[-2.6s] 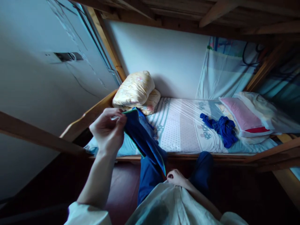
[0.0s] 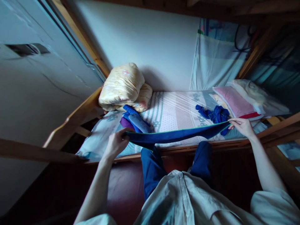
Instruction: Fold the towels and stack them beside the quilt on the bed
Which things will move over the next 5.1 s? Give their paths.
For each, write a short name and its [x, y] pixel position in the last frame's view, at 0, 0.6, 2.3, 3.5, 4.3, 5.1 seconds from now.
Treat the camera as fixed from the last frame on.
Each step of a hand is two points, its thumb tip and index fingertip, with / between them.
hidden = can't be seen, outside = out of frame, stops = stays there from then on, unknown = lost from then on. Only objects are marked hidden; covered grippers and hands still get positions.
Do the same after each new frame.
blue towel with green trim: [177, 136] [188, 139] [181, 128] [179, 129] [181, 127] [182, 128]
left hand: [128, 137]/[133, 132] [146, 129]/[148, 127] [166, 138]/[167, 136] [172, 137]/[172, 133] [168, 136]/[167, 131] [156, 121]/[159, 121]
right hand: [228, 121]/[227, 121] [224, 120]/[228, 121] [199, 132]/[200, 130] [200, 129]/[202, 126] [177, 132]/[177, 127] [177, 132]/[177, 127]

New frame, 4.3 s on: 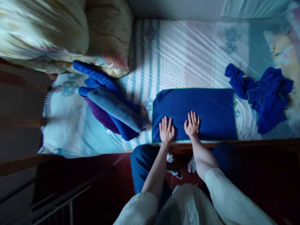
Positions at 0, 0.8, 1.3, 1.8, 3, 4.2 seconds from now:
blue towel with green trim: [195, 114] [195, 115] [196, 115] [192, 115] [187, 115] hidden
left hand: [172, 127]/[170, 119] [151, 100]/[156, 98] [162, 97]/[160, 89] [174, 110]/[172, 102] [174, 117]/[173, 107] unknown
right hand: [186, 121]/[187, 113] [186, 122]/[187, 113] [186, 122]/[187, 113] [186, 122]/[187, 113] [229, 86]/[233, 86] [194, 138]/[193, 143]

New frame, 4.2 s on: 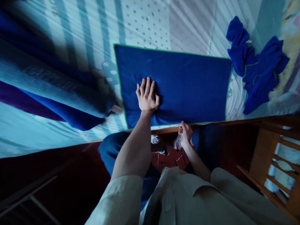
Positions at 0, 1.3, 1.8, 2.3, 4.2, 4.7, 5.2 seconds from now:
blue towel with green trim: hidden [189, 91] [193, 106] [227, 162] [188, 81] [179, 96] [178, 100]
right hand: [182, 121]/[181, 125] [180, 114]/[183, 123] [190, 126]/[192, 131] [272, 160]/[261, 146] [251, 102]/[246, 92] [207, 115]/[205, 113] [208, 119]/[206, 117]

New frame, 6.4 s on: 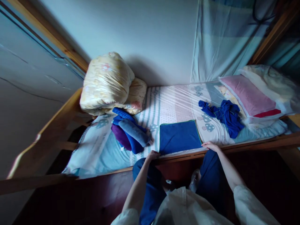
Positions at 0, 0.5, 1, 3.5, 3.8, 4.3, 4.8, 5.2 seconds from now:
left hand: [161, 153]/[158, 154] [163, 131]/[160, 134] unknown
right hand: [202, 145]/[201, 146] [195, 130]/[194, 129] [193, 122]/[192, 120] [199, 144]/[197, 143] [201, 143]/[201, 144] [201, 143]/[200, 141] [198, 147]/[194, 143] [199, 149]/[196, 147]

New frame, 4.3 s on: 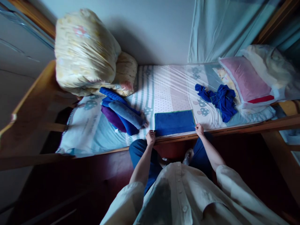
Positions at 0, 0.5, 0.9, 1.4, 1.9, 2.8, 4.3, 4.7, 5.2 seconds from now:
blue towel with green trim: [174, 122] [174, 122] [174, 125] [174, 124] [174, 125] [174, 127] [174, 127] [175, 129] [173, 127]
left hand: [154, 132]/[154, 131] [158, 136]/[162, 130] [156, 139]/[160, 135] [155, 132]/[156, 131] [155, 132]/[155, 132] [157, 137]/[162, 133] [158, 135]/[162, 130] [157, 133]/[159, 129] [158, 130]/[154, 130]
right hand: [196, 126]/[195, 125] [193, 130]/[189, 127] [193, 131]/[190, 130] [194, 126]/[192, 124] [194, 126]/[193, 125] [193, 130]/[189, 128] [192, 127]/[188, 126] [192, 126]/[190, 124] [191, 123]/[190, 119]

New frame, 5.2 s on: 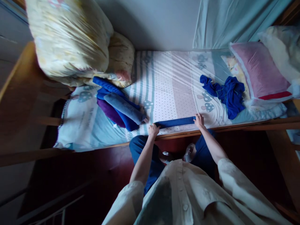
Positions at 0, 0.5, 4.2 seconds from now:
blue towel with green trim: [175, 122] [173, 122] [98, 122]
bright blue towel: [234, 96] [234, 96] [196, 117]
left hand: [160, 126]/[155, 125] [160, 119]/[157, 119] [185, 143]/[183, 130]
right hand: [194, 119]/[193, 115] [181, 121]/[179, 111] unknown

